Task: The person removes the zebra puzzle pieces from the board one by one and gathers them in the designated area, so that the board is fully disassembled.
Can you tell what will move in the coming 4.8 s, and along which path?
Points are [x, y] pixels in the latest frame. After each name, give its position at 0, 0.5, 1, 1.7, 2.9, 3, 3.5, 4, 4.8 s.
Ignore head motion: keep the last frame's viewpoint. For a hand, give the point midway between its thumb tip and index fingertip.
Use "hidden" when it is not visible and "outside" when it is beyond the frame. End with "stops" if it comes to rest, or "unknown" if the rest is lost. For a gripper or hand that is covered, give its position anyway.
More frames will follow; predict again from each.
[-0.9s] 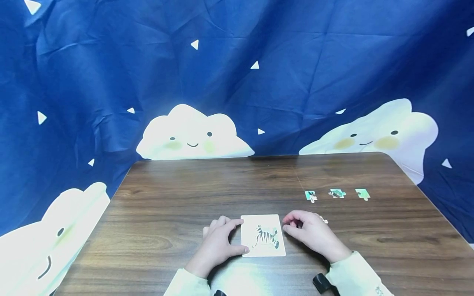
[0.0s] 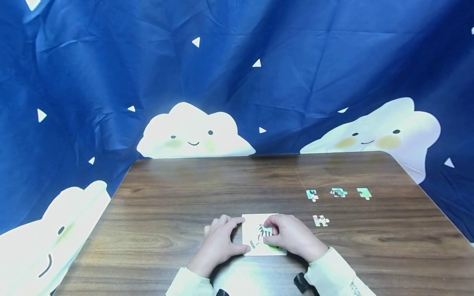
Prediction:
zebra-striped center puzzle piece: [264, 233] [264, 232] [262, 231] [273, 227] [318, 226] [321, 225] [335, 222] [348, 223] [351, 221]
right hand: [270, 233] [271, 233] [271, 228] [285, 225] [327, 223] [330, 223] [345, 219] [357, 219] [360, 215]

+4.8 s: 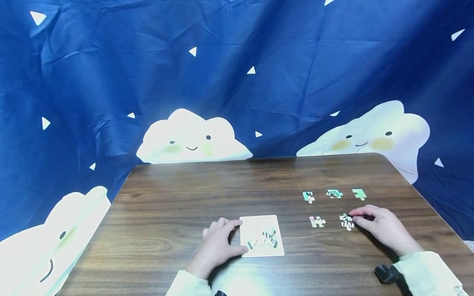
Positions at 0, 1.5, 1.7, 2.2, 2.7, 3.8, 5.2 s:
green striped edge puzzle piece: [272, 234] [272, 234] [272, 234] [272, 233] [271, 232] [290, 227] [359, 225]
right hand: [355, 215] [281, 230] [278, 233] [279, 235] [277, 233] [298, 226] [366, 224]

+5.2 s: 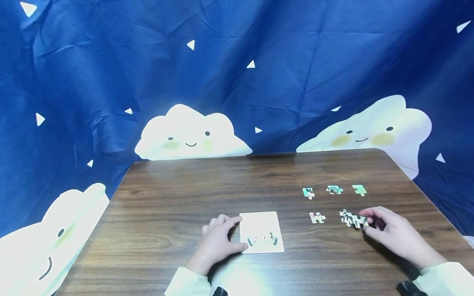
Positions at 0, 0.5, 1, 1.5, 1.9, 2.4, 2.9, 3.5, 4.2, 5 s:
green striped edge puzzle piece: [359, 221] [372, 215] stops
right hand: [367, 220] [381, 215] [381, 214] [371, 208] [343, 213] [302, 225] [273, 232] [259, 241] stops

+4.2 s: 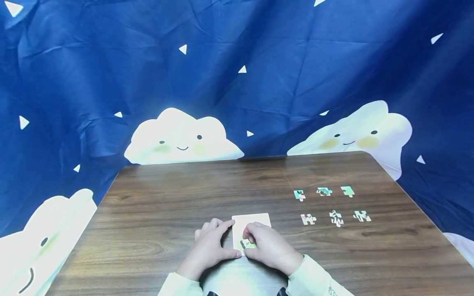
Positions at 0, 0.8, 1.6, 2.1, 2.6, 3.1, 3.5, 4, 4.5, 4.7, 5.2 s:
green corner puzzle piece with hoof: [244, 244] [243, 241] [261, 243] [279, 241] [299, 243] [311, 244] stops
right hand: [251, 245] [249, 243] [267, 241] [288, 243] [307, 246] [319, 245] [322, 245] [320, 240] [289, 238] [276, 240] [261, 242]

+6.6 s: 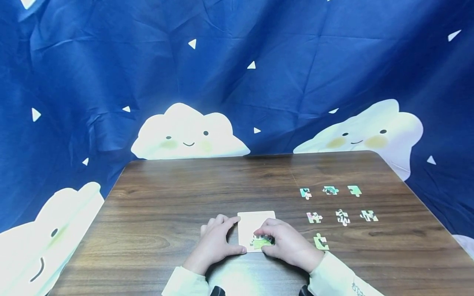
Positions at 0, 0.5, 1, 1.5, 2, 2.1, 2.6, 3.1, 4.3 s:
light green edge puzzle piece: [258, 243] [258, 243] [257, 243] [257, 244] [256, 245] [256, 245] [264, 242] [284, 239] [349, 241]
right hand: [264, 241] [263, 245] [262, 244] [264, 247] [265, 246] [265, 245] [271, 240] [291, 238] [357, 240]

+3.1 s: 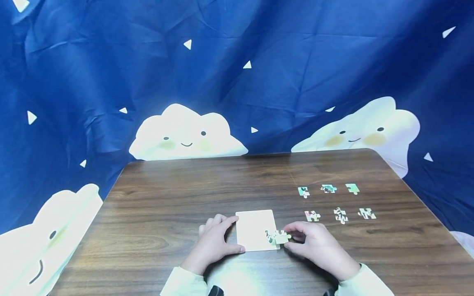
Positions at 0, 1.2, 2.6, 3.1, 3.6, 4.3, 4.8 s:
light green edge puzzle piece: [281, 238] [347, 239] hidden [351, 240] stops
right hand: [289, 237] [355, 238] [310, 234] [281, 238] [274, 239] stops

